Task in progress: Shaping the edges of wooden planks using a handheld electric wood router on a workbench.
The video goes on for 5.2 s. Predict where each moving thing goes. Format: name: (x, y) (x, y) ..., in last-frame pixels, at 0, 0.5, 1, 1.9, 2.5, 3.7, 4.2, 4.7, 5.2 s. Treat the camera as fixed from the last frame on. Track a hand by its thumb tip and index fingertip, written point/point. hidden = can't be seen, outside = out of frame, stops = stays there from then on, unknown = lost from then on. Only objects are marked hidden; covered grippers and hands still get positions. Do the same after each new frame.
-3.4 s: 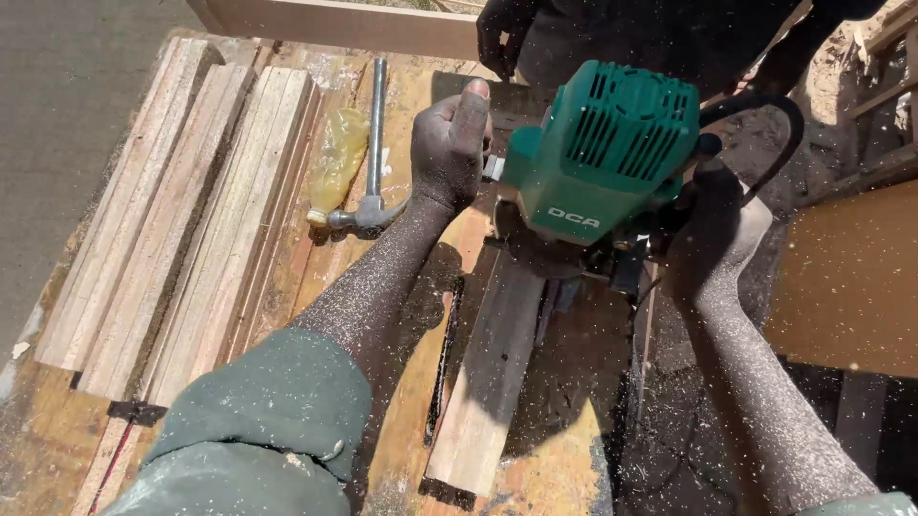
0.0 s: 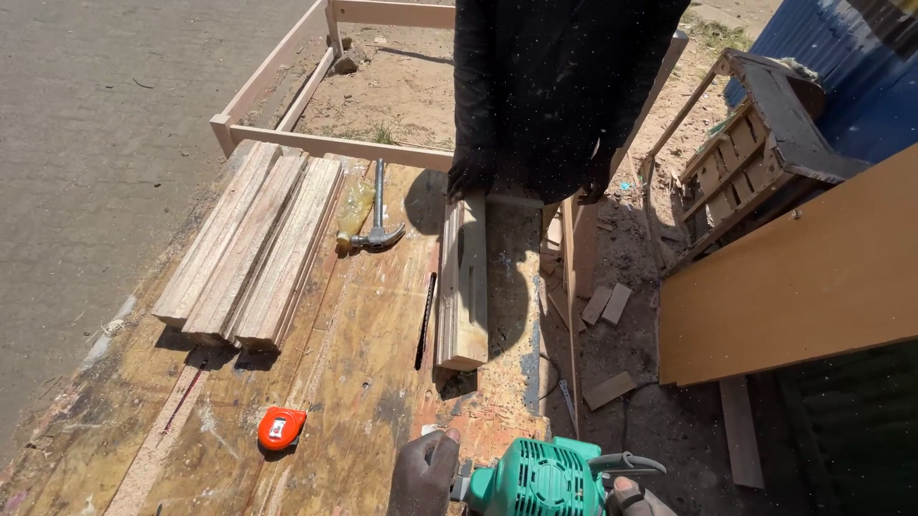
green electric wood router: (542, 484) (545, 488) (542, 488) (509, 373) (504, 348) (481, 348) (491, 346) (486, 358) (483, 325)
left hand: (455, 425)/(437, 467) (460, 419)/(443, 461) (460, 416)/(444, 460) (430, 314)/(419, 353) (426, 292)/(430, 335) (420, 287)/(420, 321) (419, 293)/(418, 331) (415, 301)/(410, 340) (414, 278)/(416, 310)

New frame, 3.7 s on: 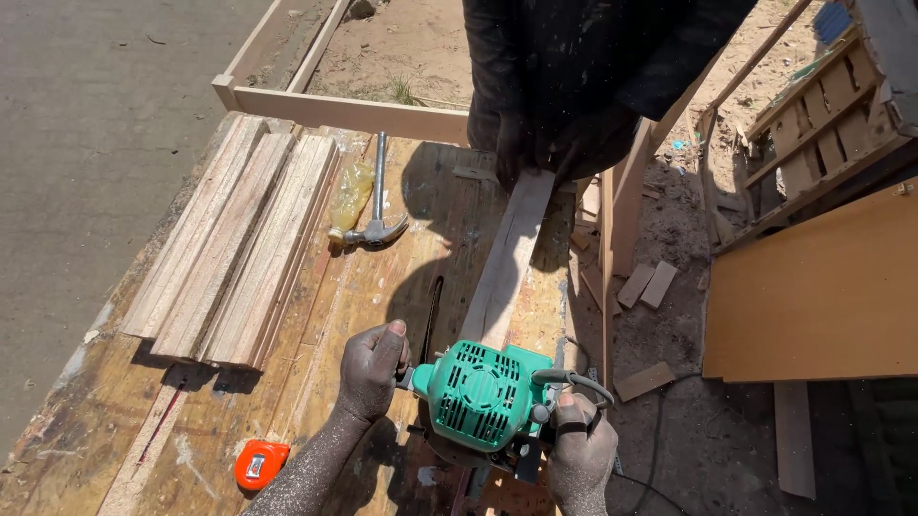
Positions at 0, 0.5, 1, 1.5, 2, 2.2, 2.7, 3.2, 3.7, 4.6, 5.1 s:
green electric wood router: (478, 401) (488, 407) (481, 423) (480, 374) (508, 273) (515, 237) (536, 144) (544, 105) (536, 159) (472, 468) (496, 309)
left hand: (399, 324)/(400, 365) (395, 338)/(395, 383) (388, 349)/(384, 395) (391, 312)/(397, 349) (429, 218)/(435, 257) (445, 183)/(445, 223) (468, 105)/(461, 137) (480, 67)/(484, 100) (465, 117)/(469, 146) (367, 374)/(362, 418) (412, 246)/(411, 281)
right hand: (568, 395)/(552, 426) (576, 387)/(562, 423) (570, 408)/(558, 437) (566, 361)/(560, 395) (582, 266)/(576, 287) (581, 223)/(576, 244) (591, 144)/(592, 168) (598, 96)/(590, 107) (598, 155)/(590, 180) (580, 451)/(562, 483) (577, 310)/(566, 336)

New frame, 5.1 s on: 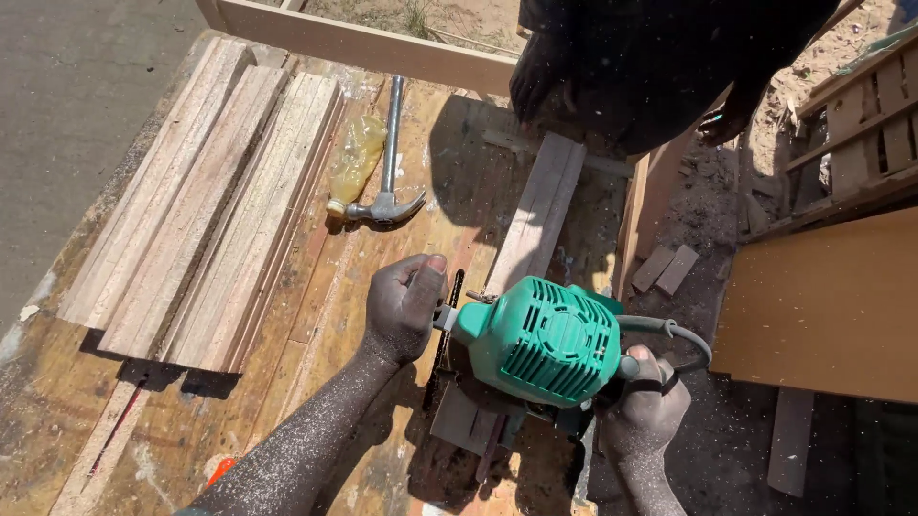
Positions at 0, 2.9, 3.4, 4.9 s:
green electric wood router: (541, 348) outside outside (566, 465)
left hand: (439, 259)/(432, 302) outside outside (455, 389)/(452, 426)
right hand: (641, 353)/(623, 384) outside outside (678, 440)/(655, 476)

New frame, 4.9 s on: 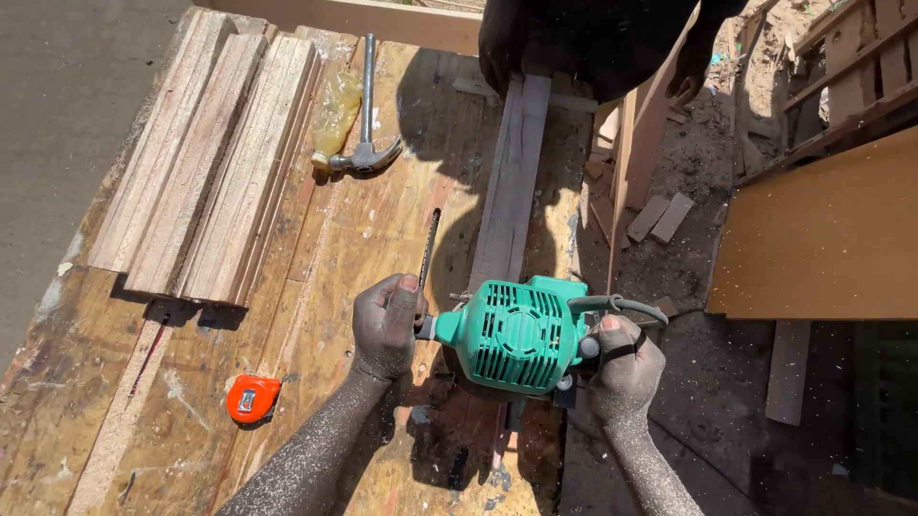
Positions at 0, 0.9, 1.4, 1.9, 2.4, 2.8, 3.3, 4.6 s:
green electric wood router: (512, 341) (554, 107) (579, 3) (573, 54) (535, 225) (499, 437) (505, 324) (538, 76)
left hand: (411, 279)/(416, 317) (467, 49)/(473, 97) outside outside/(478, 28) (424, 156)/(430, 208) (373, 345)/(374, 392) (399, 254)/(406, 295) (466, 13)/(469, 63)
right hand: (610, 318)/(592, 350) (637, 101)/(631, 126) (674, 36)/(654, 48) (657, 50)/(664, 59) (628, 212)/(616, 238) (614, 406)/(593, 416) (603, 309)/(584, 330) (621, 53)/(610, 92)

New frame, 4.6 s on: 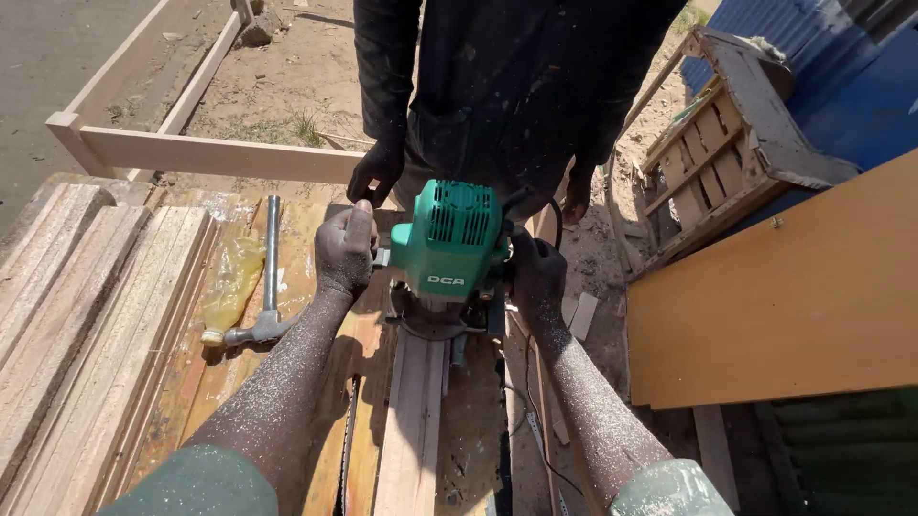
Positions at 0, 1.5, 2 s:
green electric wood router: (448, 251) outside outside
left hand: (371, 202)/(378, 242) outside outside
right hand: (519, 228)/(515, 259) outside outside

